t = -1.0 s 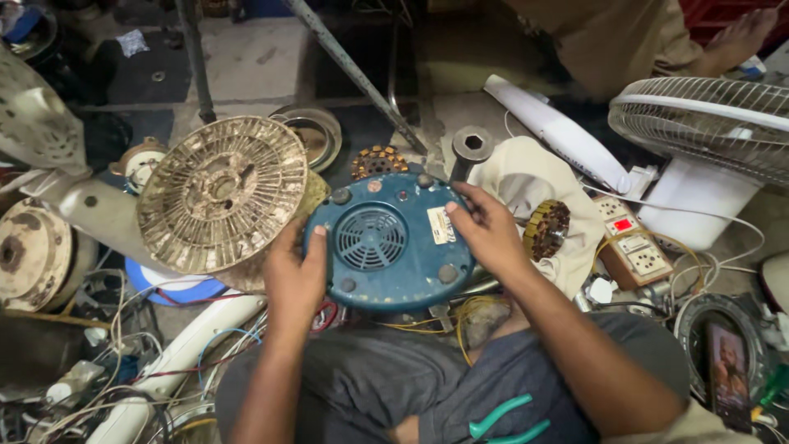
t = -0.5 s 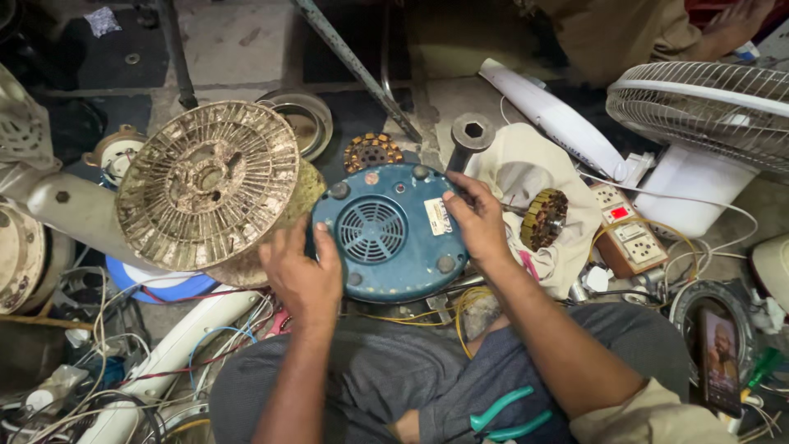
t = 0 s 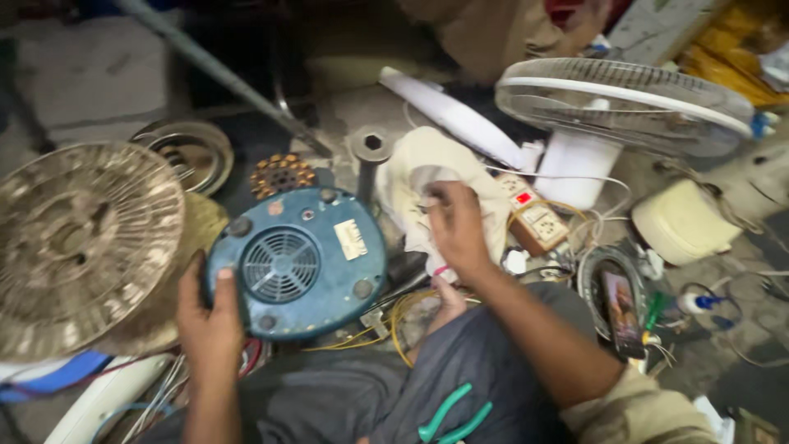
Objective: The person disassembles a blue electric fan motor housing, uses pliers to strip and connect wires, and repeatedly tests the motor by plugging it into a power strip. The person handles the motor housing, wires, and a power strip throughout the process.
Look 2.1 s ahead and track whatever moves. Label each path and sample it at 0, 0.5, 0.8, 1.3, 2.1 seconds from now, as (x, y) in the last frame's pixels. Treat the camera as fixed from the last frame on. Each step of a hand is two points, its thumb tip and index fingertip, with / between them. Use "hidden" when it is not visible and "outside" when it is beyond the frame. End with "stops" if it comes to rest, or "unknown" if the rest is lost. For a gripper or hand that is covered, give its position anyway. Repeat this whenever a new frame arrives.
blue fan motor housing: (296, 263) (283, 264) (277, 265) (282, 262) (290, 260)
white electrical plug: (515, 261) (511, 255) (545, 211) (530, 212) hidden
left hand: (225, 269)/(208, 256) (223, 272)/(201, 249) (221, 273)/(200, 250) (223, 269)/(203, 247) (223, 268)/(196, 244)
right hand: (435, 204)/(434, 192) (507, 275)/(503, 251) (533, 219)/(544, 204) (525, 220)/(537, 213) (489, 204)/(492, 188)

